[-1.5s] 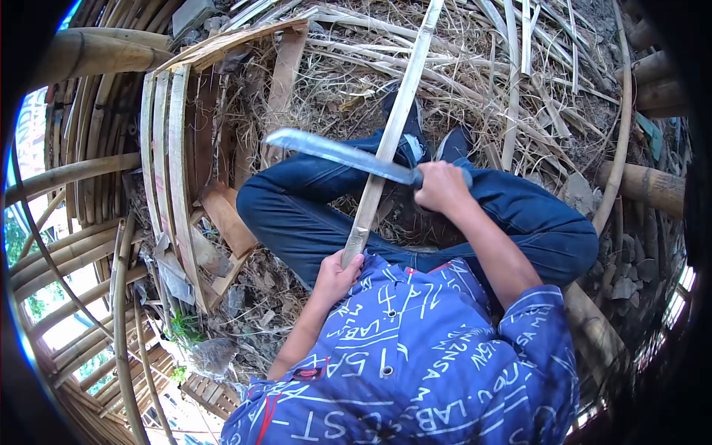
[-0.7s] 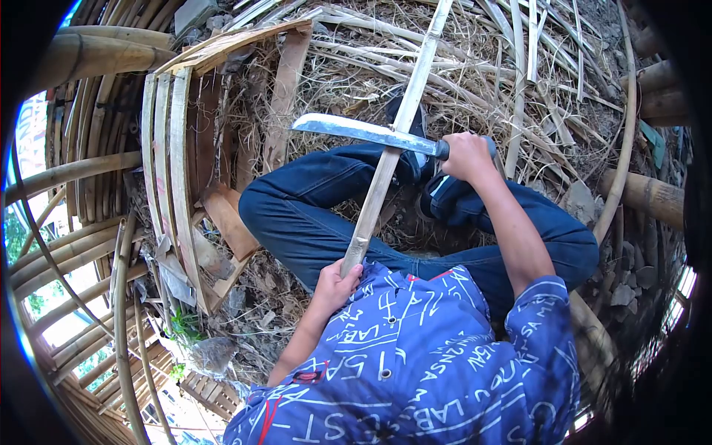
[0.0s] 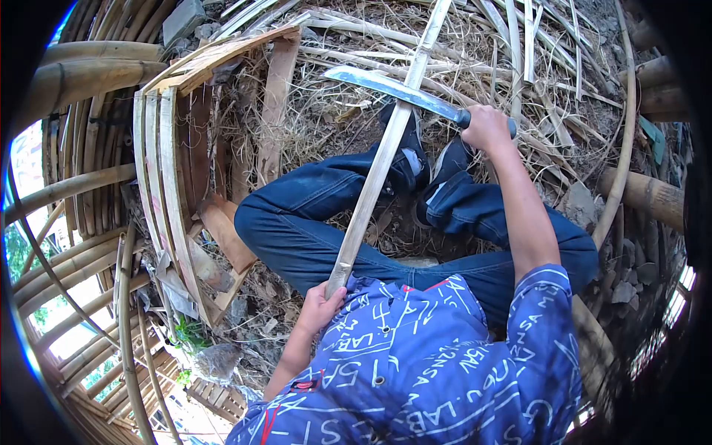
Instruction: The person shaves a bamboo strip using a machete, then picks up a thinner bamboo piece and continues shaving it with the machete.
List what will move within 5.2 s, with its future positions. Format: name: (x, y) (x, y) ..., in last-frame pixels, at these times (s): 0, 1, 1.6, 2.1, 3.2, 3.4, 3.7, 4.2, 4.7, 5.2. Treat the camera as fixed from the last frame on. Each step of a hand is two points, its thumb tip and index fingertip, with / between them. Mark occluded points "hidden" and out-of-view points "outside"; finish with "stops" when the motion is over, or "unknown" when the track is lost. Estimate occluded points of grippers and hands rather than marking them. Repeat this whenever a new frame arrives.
steel machete with a dark handle: (421, 99) (366, 189) (431, 103) (344, 233) (345, 243) (354, 218) (357, 219) (400, 141) (339, 245) (392, 156)
left hand: (345, 285)/(344, 290) (352, 277)/(351, 281) (350, 281)/(350, 285) (354, 280)/(353, 290) (358, 277)/(356, 282) (357, 277)/(356, 281) (358, 276)/(357, 279) (355, 275)/(355, 279) (360, 271)/(361, 274) (354, 275)/(356, 279)
right hand: (471, 125)/(469, 115) (423, 201)/(424, 188) (477, 132)/(477, 124) (405, 243)/(405, 230) (406, 255)/(405, 242) (412, 235)/(413, 223) (416, 227)/(416, 215) (448, 173)/(449, 164) (398, 255)/(398, 244) (447, 174)/(448, 163)

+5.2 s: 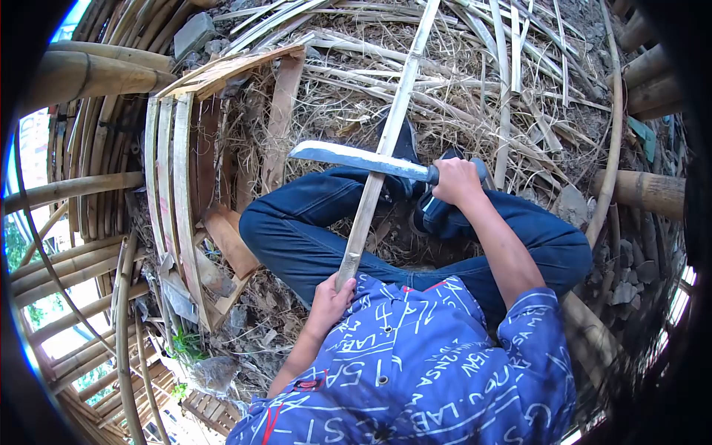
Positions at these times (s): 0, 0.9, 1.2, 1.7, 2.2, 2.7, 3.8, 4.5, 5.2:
steel machete with a dark handle: (389, 165) (411, 116) (401, 139) (415, 105) (418, 95) (425, 96) (416, 119) (442, 98) (451, 101)
long flat bamboo strip: (388, 140) (388, 140) (386, 139) (381, 142) (379, 139) (395, 138) (407, 148) (401, 143) (400, 143)
left hand: (354, 277)/(355, 281) (340, 295)/(342, 293) (341, 294)/(340, 295) (343, 291)/(342, 293) (343, 291)/(342, 292) (344, 293)/(343, 288) (340, 303)/(338, 294) (340, 298)/(339, 299) (340, 296)/(337, 300)
right hand: (441, 180)/(442, 170) (458, 132)/(458, 124) (452, 150)/(450, 141) (457, 126)/(459, 119) (461, 113)/(462, 107) (463, 117)/(466, 112) (468, 133)/(465, 125) (481, 122)/(484, 114) (481, 125)/(481, 126)

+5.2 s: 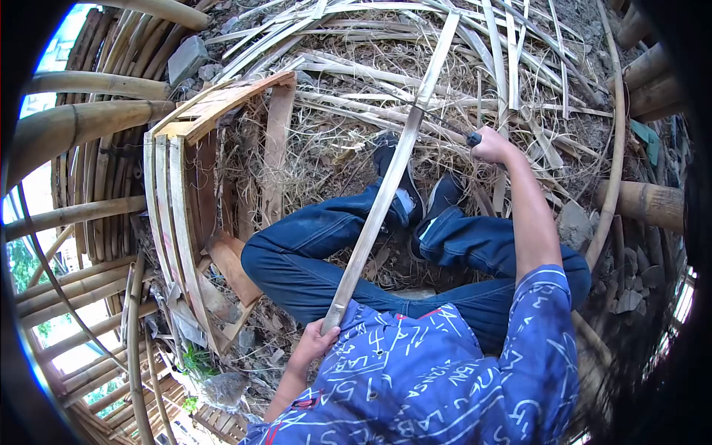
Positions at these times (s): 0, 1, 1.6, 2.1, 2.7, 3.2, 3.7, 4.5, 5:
steel machete with a dark handle: (445, 125) (428, 132) (415, 140) (424, 112) (418, 127) (445, 135) (449, 130) (349, 257) (377, 217)
long flat bamboo strip: (395, 171) (392, 171) (388, 170) (389, 167) (387, 166) (407, 176) (404, 175) (395, 185) (397, 190)
left hand: (339, 325)/(337, 327) (340, 325)/(338, 327) (339, 325)/(337, 327) (339, 324)/(338, 325) (341, 322)/(338, 319) (342, 322)/(341, 317) (343, 323)/(344, 317) (357, 308)/(361, 304) (358, 315)/(362, 310)
right hand: (477, 149)/(477, 149) (475, 152)/(474, 149) (468, 155)/(462, 144) (467, 137)/(468, 128) (461, 152)/(459, 144) (482, 165)/(482, 158) (483, 161)/(484, 155) (401, 283)/(402, 274) (427, 238)/(430, 226)

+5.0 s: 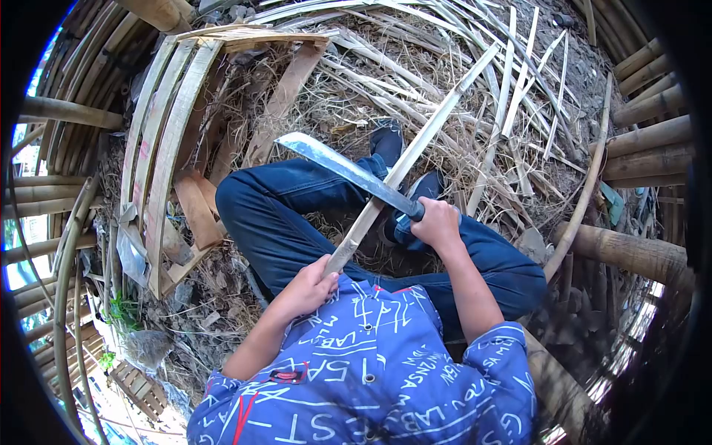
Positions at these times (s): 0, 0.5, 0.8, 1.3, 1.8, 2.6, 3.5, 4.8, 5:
steel machete with a dark handle: (373, 185) (448, 127) (447, 126) (467, 122) (446, 125) (444, 126) (436, 130) (374, 187) (369, 188)
left hand: (338, 272)/(342, 269) (304, 299)/(311, 292) (305, 293)/(310, 290) (289, 296)/(294, 293) (292, 291)/(297, 287) (291, 291)/(296, 287) (303, 286)/(307, 284) (342, 274)/(341, 276) (339, 275)/(341, 275)
right hand: (416, 215)/(419, 206) (473, 163)/(474, 159) (472, 159)/(474, 153) (482, 156)/(484, 154) (471, 163)/(470, 156) (470, 165)/(470, 157) (447, 174)/(446, 169) (423, 221)/(425, 211) (419, 220)/(421, 208)

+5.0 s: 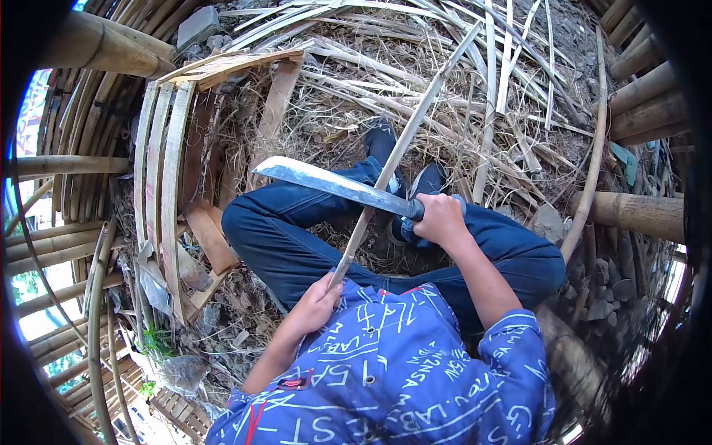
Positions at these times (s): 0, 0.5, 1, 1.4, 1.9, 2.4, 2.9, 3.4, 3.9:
steel machete with a dark handle: (363, 194) (420, 130) (324, 248) (381, 161) (430, 109) (396, 129) (335, 224) (397, 134) (423, 104)
long flat bamboo strip: (400, 149) (393, 155) (402, 150) (395, 157) (393, 164) (392, 159) (403, 151) (392, 160) (384, 160)
left hand: (343, 284)/(346, 283) (332, 291)/(335, 294) (343, 282)/(347, 289) (337, 292)/(335, 299) (318, 311)/(319, 318) (326, 299)/(327, 304) (339, 284)/(341, 285) (329, 297)/(328, 305) (313, 305)/(314, 312)
right hand: (418, 217)/(419, 204) (462, 167)/(461, 157) (378, 271)/(387, 258) (422, 196)/(429, 190) (458, 140)/(462, 136) (432, 176)/(437, 174) (394, 249)/(399, 238) (440, 164)/(443, 159) (452, 144)/(455, 140)

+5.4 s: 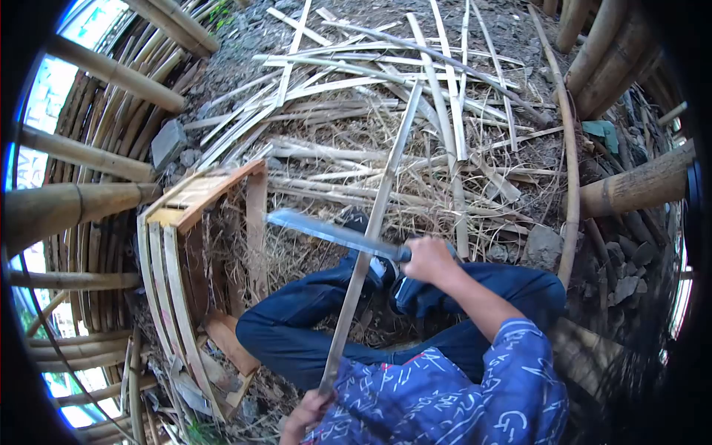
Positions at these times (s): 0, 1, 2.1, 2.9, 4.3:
steel machete with a dark handle: (358, 241) (395, 185) (380, 232) (343, 269) (351, 275)
long flat bamboo strip: (373, 231) (373, 245) (368, 251) (360, 247) (354, 243)
left hand: (329, 390)/(335, 394) (331, 393)/(336, 398) (336, 386)/(338, 396) (335, 377)/(339, 386) (330, 373)/(334, 381)
right hand: (407, 260)/(411, 251) (429, 205)/(432, 200) (422, 251)/(426, 243) (401, 295)/(401, 288) (405, 282)/(405, 272)

